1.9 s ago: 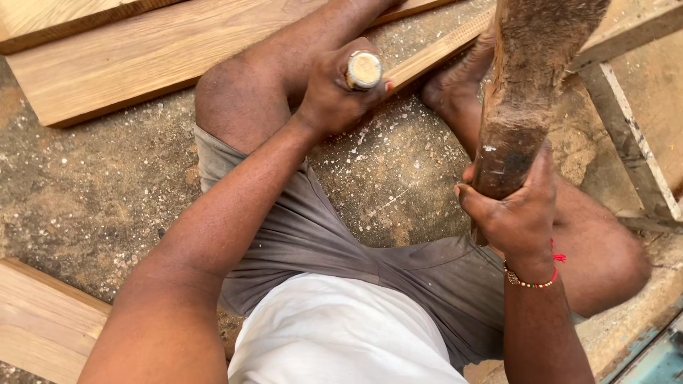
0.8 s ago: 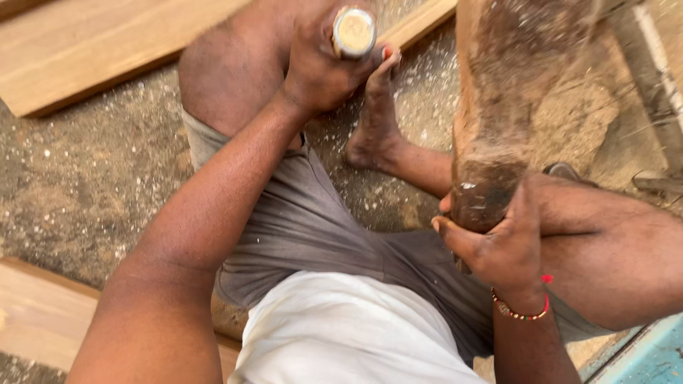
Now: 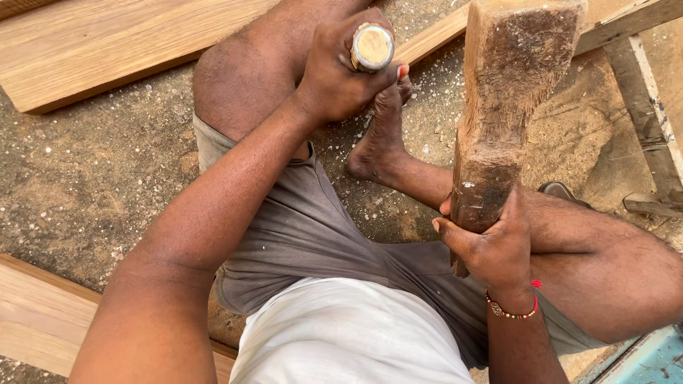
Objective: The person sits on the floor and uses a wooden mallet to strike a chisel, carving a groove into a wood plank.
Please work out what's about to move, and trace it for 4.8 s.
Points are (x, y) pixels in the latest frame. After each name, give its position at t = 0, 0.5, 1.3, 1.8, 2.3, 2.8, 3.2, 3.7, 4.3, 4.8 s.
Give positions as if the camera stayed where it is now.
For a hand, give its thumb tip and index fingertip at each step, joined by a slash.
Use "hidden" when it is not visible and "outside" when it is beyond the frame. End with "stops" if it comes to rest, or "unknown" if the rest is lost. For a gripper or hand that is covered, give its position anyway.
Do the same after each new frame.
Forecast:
wooden mallet: (499, 128) (488, 137) (487, 130) (540, 117) (635, 93) (448, 61) (485, 60) (548, 58) (428, 54) (499, 54)
wooden-handled chisel: (367, 55) (364, 56) (359, 65) (361, 67) (386, 94) (356, 59) (358, 31) (333, 28) (365, 66) (357, 28)
left hand: (407, 69)/(389, 57) (400, 67)/(384, 51) (396, 79)/(376, 63) (395, 82)/(380, 65) (411, 91)/(402, 79) (387, 74)/(376, 57) (410, 50)/(399, 30) (384, 32)/(372, 18) (393, 73)/(383, 49) (408, 55)/(400, 33)
right hand: (436, 219)/(469, 183) (432, 218)/(461, 188) (424, 210)/(451, 180) (373, 70)/(370, 58) (537, 143)/(628, 70) (479, 148)/(503, 94) (381, 80)/(390, 80) (492, 134)/(549, 89) (440, 120)/(472, 73) (350, 87)/(369, 76)

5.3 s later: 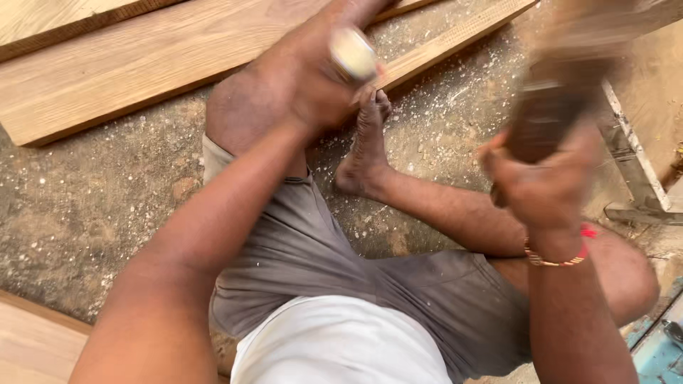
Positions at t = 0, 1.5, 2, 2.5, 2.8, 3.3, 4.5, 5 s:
wooden mallet: (566, 75) (569, 65) (604, 73) (665, 86) (456, 63) (670, 53) (374, 63) (367, 66)
wooden-handled chisel: (347, 64) (339, 50) (372, 58) (367, 45) (379, 65) (370, 44) (355, 60) (339, 59)
left hand: (397, 83)/(380, 68) (385, 47)/(383, 42) (395, 78)/(385, 66) (414, 66)/(401, 51) (402, 75)/(390, 60) (417, 58)/(408, 42) (390, 76)/(376, 67) (372, 69)/(359, 55)
right hand: (492, 137)/(537, 104) (498, 116)/(554, 73) (382, 115)/(396, 77) (381, 85)/(383, 87) (466, 130)/(488, 83) (399, 74)/(406, 73) (369, 139)/(393, 99) (361, 132)/(385, 90)

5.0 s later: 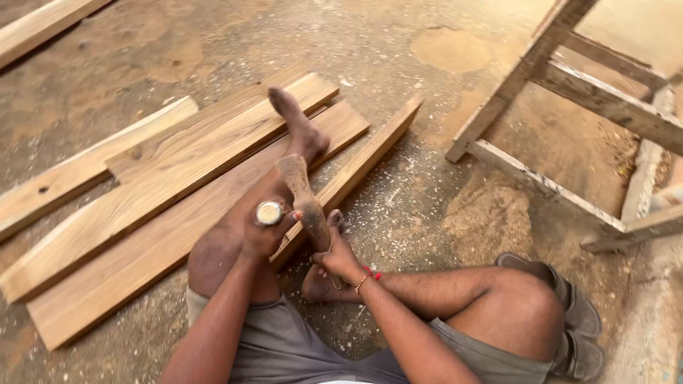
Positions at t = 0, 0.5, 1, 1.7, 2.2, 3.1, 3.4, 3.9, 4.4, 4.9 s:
wooden mallet: (306, 208) (310, 205) (314, 206) (335, 193) (384, 147) (389, 110) (383, 126) (371, 146) (382, 176) (399, 190)
wooden-handled chisel: (270, 218) (272, 215) (288, 201) (285, 194) (297, 195) (289, 203) (295, 195) (281, 208) (297, 201) (361, 225)
left hand: (296, 216)/(284, 210) (299, 211)/(289, 204) (314, 201)/(302, 195) (307, 193)/(299, 185) (317, 191)/(306, 189) (315, 202)/(304, 196) (319, 195)/(307, 189) (305, 204)/(295, 201) (328, 197)/(315, 190) (346, 223)/(347, 185)
right hand: (315, 257)/(328, 218) (315, 255)/(324, 225) (319, 254)/(325, 231) (333, 240)/(337, 218) (358, 212)/(368, 186) (361, 166)/(380, 137) (354, 190)/(378, 157) (335, 206)/(360, 166) (351, 242)/(353, 214) (363, 248)/(365, 225)

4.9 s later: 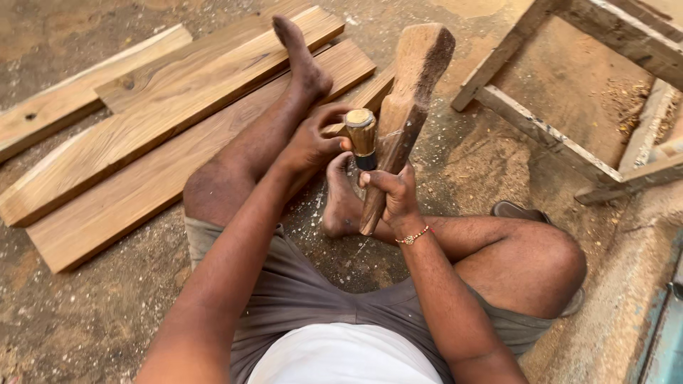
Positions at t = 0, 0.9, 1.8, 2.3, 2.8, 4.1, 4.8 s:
wooden mallet: (406, 115) (420, 124) (398, 130) (376, 135) (380, 134) (408, 106) (334, 125)
wooden-handled chisel: (364, 151) (381, 154) (306, 147) (303, 146) (307, 148) (303, 147) (299, 155)
narrow wood plank: (368, 96) (363, 154) (333, 153) stops
left hand: (349, 148)/(350, 114) (313, 193)/(307, 179) (341, 153)/(324, 139) (332, 147)/(318, 138) (336, 149)/(320, 143) (334, 151)/(317, 149) (322, 157)/(312, 144)
right hand: (365, 174)/(368, 153) (380, 180)/(381, 166) (358, 181)/(367, 161) (349, 192)/(361, 175) (353, 190)/(365, 170) (367, 172)/(398, 133) (392, 175)/(386, 131)

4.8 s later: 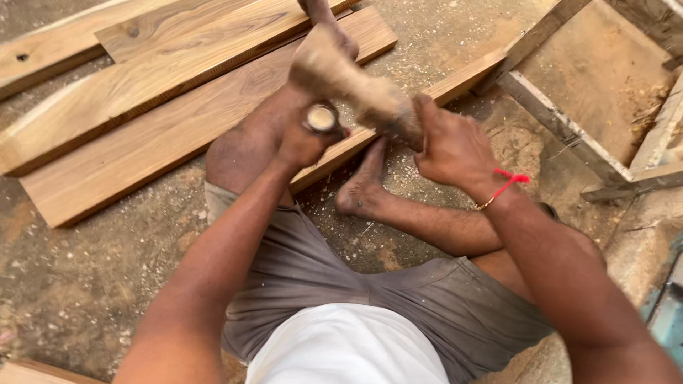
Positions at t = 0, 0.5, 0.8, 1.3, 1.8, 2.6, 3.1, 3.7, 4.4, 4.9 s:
wooden mallet: (363, 94) (592, 61) (352, 108) (535, 58) (370, 93) (564, 54) (574, 46) (440, 83) (574, 55) (436, 78)
wooden-handled chisel: (320, 124) (313, 111) (323, 122) (319, 109) (316, 116) (310, 103) (330, 107) (334, 109) (353, 106) (322, 98)
left hand: (345, 128)/(335, 113) (346, 115)/(333, 109) (344, 129)/(336, 109) (351, 113)/(339, 109) (346, 115)/(330, 98) (337, 91)/(329, 92) (357, 106)/(347, 104) (363, 109)/(351, 97) (377, 112)/(366, 103) (352, 92)/(343, 86)
right hand: (420, 154)/(419, 105) (508, 86)/(592, 21) (430, 147)/(419, 111) (477, 98)/(526, 42) (426, 154)/(424, 116) (500, 83)/(575, 17) (530, 71)/outside (447, 154)/(470, 114) (501, 70)/(552, 15) (456, 154)/(472, 114)

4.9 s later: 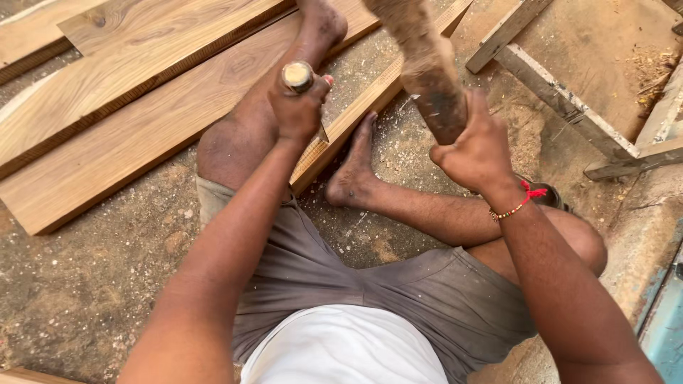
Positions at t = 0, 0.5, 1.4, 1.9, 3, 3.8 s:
wooden mallet: (425, 64) (583, 56) (492, 48) (458, 45) (406, 115) (414, 112)
wooden-handled chisel: (303, 91) (339, 93) (338, 87) (345, 82) (446, 139) (470, 125)
narrow wood plank: (379, 94) (379, 94) (379, 94) (379, 94) (379, 94) (365, 84)
left hand: (335, 82)/(325, 76) (366, 97)/(355, 90) (365, 89)/(354, 84) (368, 77)/(359, 74) (407, 132)/(401, 88) (282, 147)/(278, 130)
right hand: (448, 145)/(464, 101) (492, 77)/(505, 19) unknown

